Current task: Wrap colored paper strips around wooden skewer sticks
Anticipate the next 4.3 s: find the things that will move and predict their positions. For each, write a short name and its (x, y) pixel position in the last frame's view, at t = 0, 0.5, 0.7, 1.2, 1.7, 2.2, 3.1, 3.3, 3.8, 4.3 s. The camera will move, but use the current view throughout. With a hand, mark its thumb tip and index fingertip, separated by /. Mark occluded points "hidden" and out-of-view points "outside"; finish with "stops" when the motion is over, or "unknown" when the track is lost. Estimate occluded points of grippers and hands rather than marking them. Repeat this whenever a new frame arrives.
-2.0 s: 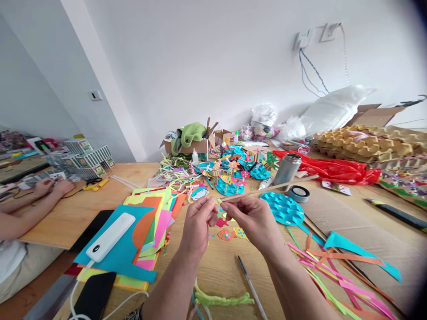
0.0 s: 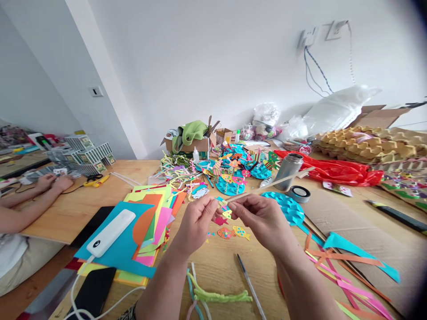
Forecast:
wooden skewer stick: (266, 187) (262, 183) (262, 181) (257, 181) (260, 178) (256, 178) (261, 181) (257, 181) (256, 183) (259, 180)
left hand: (218, 200)/(220, 215) (224, 205)/(224, 200) (221, 204)/(224, 205) (222, 205)/(225, 214) (229, 211)/(227, 201) (223, 206)/(227, 212) (224, 206)/(224, 206) (224, 206)/(225, 206) (223, 206)/(222, 219) (228, 208)/(230, 210)

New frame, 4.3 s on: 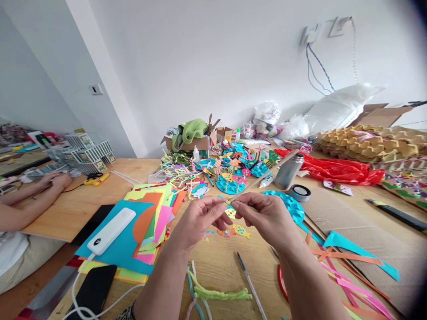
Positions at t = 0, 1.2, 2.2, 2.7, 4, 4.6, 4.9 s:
pale yellow paper strip: (228, 204) (228, 207) (229, 215) (228, 207) (229, 206) (232, 208) (233, 206)
left hand: (229, 206)/(231, 209) (237, 214)/(232, 204) (231, 214)/(234, 224) (226, 205)/(228, 206) (231, 206)/(230, 206) (233, 208)/(238, 214) (236, 210)/(237, 212)

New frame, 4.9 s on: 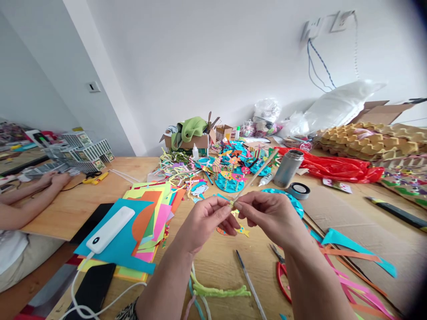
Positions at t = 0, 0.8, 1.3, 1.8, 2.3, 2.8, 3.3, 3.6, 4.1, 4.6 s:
wooden skewer stick: (254, 178) (252, 182) (251, 181) (250, 186) (245, 184) (230, 178) (231, 178) stops
pale yellow paper strip: (232, 204) (231, 205) (231, 207) (231, 207) (231, 208) (223, 202) (224, 200) (223, 202) (225, 200) (225, 199)
left hand: (235, 208)/(235, 210) (231, 206)/(234, 211) (233, 208)/(231, 212) (233, 206)/(230, 213) (233, 202)/(231, 215) (227, 195)/(220, 206) stops
right hand: (234, 205)/(234, 214) (233, 203)/(233, 212) (233, 206)/(235, 214) (233, 205)/(235, 215) (233, 205)/(234, 214) (225, 199)/(228, 205) (224, 198)/(227, 203) (225, 197)/(227, 203) (225, 198)/(230, 204) (228, 196)/(229, 200)

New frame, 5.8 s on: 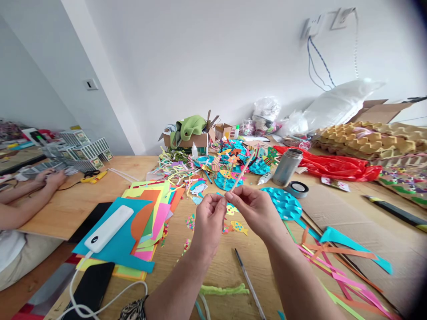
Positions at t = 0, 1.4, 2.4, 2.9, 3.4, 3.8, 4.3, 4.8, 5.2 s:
wooden skewer stick: (238, 180) (236, 179) (237, 181) (237, 182) (240, 185) (242, 184) (248, 181) (256, 178) (243, 180)
pale yellow paper strip: (225, 197) (226, 197) (225, 197) (226, 198) (227, 210) (229, 204) (228, 207) (233, 200) (227, 199)
left hand: (228, 196)/(225, 203) (229, 196)/(224, 204) (225, 197)/(225, 202) (226, 195)/(225, 203) (236, 205)/(233, 202) (236, 206)/(231, 207) (232, 201)/(234, 205) (235, 205)/(231, 201) (229, 203)/(232, 195)
right hand: (227, 194)/(230, 203) (228, 188)/(230, 205) (227, 188)/(230, 205) (226, 188)/(232, 202) (230, 192)/(237, 203) (229, 194)/(239, 204) (234, 187)/(241, 199) (239, 186)/(245, 197) (226, 191)/(233, 202)

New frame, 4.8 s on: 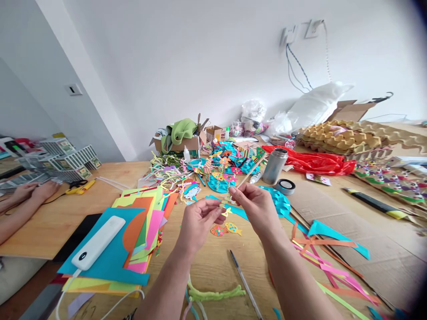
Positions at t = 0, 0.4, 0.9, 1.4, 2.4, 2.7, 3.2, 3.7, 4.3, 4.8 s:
wooden skewer stick: (245, 180) (233, 182) (235, 187) (234, 186) (235, 189) (233, 189) (236, 191) (243, 188) (252, 197) (261, 249)
pale yellow paper strip: (225, 203) (219, 202) (217, 203) (219, 207) (219, 214) (219, 214) (219, 221) (224, 218) (216, 217) (213, 209)
left hand: (227, 207)/(223, 204) (221, 206)/(223, 197) (219, 206)/(223, 204) (221, 205)/(223, 208) (228, 213)/(225, 217) (227, 211)/(226, 207) (230, 213)/(229, 222) (232, 215)/(230, 224) (222, 208)/(220, 209) (216, 203)/(212, 202)
right hand: (229, 188)/(236, 199) (217, 195)/(225, 204) (217, 198)/(222, 206) (218, 198)/(225, 206) (226, 190)/(226, 199) (223, 194)/(225, 203) (228, 190)/(228, 199) (233, 188)/(233, 197) (245, 192)/(248, 205) (252, 241)/(268, 257)

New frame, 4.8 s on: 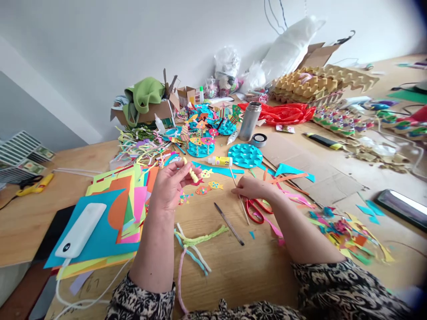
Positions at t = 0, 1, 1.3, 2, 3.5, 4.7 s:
pale yellow paper strip: (191, 172) (195, 172) (195, 173) (192, 177) (191, 178) (202, 171)
left hand: (193, 166)/(190, 166) (197, 164)/(193, 166) (197, 164)/(197, 163) (194, 163)/(194, 167) (193, 164)/(193, 168) (209, 170)/(206, 169)
right hand: (232, 192)/(246, 200) (194, 177)/(198, 185) (192, 178)/(197, 184) (195, 188)/(196, 188) (195, 191)/(197, 196) (199, 163)/(204, 169)

